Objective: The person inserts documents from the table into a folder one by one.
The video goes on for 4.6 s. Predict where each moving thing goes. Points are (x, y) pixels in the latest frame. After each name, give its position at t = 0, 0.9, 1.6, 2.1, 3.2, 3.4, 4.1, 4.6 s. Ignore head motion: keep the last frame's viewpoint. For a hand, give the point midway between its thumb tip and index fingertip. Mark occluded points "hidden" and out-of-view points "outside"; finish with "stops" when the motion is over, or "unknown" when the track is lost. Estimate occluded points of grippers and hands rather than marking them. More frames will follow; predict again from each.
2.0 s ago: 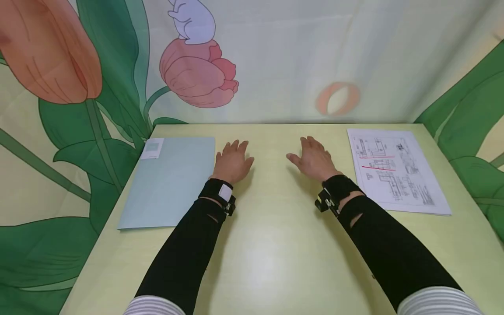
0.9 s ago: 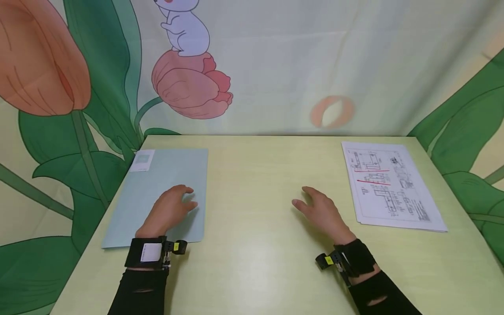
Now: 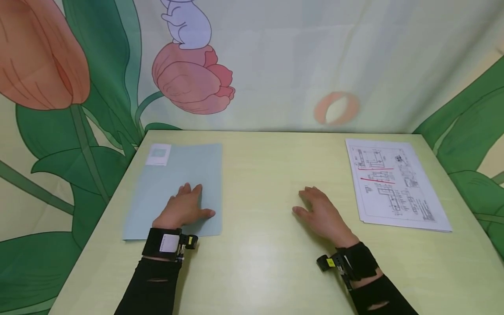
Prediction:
light blue folder: (177, 190) (225, 188) (258, 192) (269, 194) (272, 189) (268, 186) (271, 191) (245, 185)
left hand: (207, 198) (251, 201) (284, 210) (253, 200) (258, 219) (279, 214) (247, 181) (168, 172)
right hand: (296, 199) (297, 197) (298, 195) (304, 195) (316, 180) (311, 174) (289, 196) (292, 206)

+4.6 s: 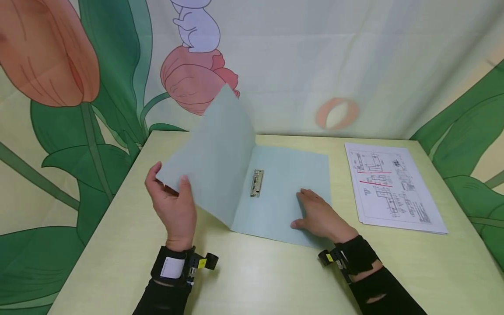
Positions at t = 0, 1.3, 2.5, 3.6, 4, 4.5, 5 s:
light blue folder: (250, 184) (254, 191) (257, 193) (259, 198) stops
left hand: (176, 169) (238, 202) (256, 194) (259, 195) unknown
right hand: (293, 206) (301, 207) (283, 205) (268, 200) stops

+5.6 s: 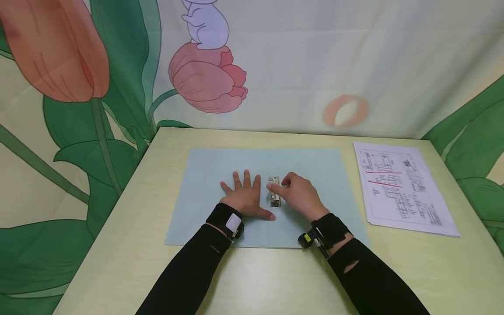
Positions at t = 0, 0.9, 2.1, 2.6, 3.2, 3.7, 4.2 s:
right hand: (274, 186) (279, 179) (308, 200) (323, 199) (352, 206) (386, 202) (394, 206)

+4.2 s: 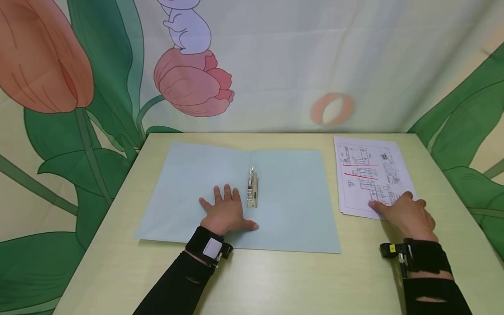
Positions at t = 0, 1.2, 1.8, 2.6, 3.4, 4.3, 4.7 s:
technical drawing sheet with red lines: (375, 178) (368, 176) (366, 173) (364, 148) (291, 189) (282, 198) (282, 198)
right hand: (383, 200) (399, 198) (404, 193) (393, 181) (325, 212) (317, 220) (315, 221)

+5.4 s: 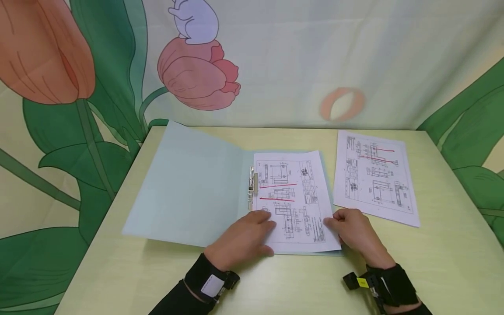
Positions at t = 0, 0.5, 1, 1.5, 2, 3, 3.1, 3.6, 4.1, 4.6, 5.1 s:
technical drawing sheet with near-parallel red lines: (375, 176) (375, 176) (375, 176) (375, 176) (375, 176) (375, 174) (376, 174) (380, 175) (384, 161) (342, 165) (303, 189)
left hand: (270, 238) (268, 234) (268, 234) (267, 234) (267, 234) (267, 234) (268, 234) (268, 233) (267, 234) (267, 233) (256, 224)
right hand: (324, 222) (325, 222) (327, 222) (328, 222) (374, 202) (400, 203) (403, 203) (417, 203) (417, 190) (366, 199) (338, 218)

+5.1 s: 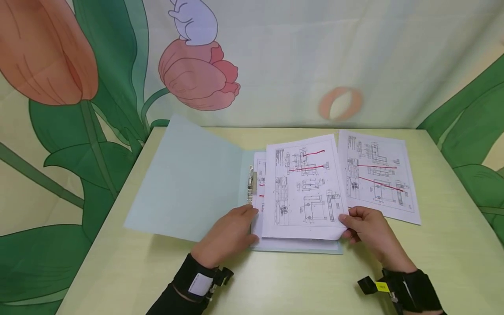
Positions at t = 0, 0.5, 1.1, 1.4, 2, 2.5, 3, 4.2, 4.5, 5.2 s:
technical drawing sheet with near-parallel red lines: (302, 187) (295, 196) (291, 198) stops
technical drawing sheet with diverging red lines: (377, 175) (377, 175) (377, 175) (377, 175) (377, 175) (377, 175) (377, 175) (378, 177) (379, 177) (392, 171)
left hand: (256, 222) (257, 224) (246, 209) (245, 212) (257, 217) (268, 226) stops
right hand: (337, 216) (329, 224) (324, 225) (324, 225) (324, 224) (344, 212) (376, 195) (404, 202) (408, 200) (420, 192)

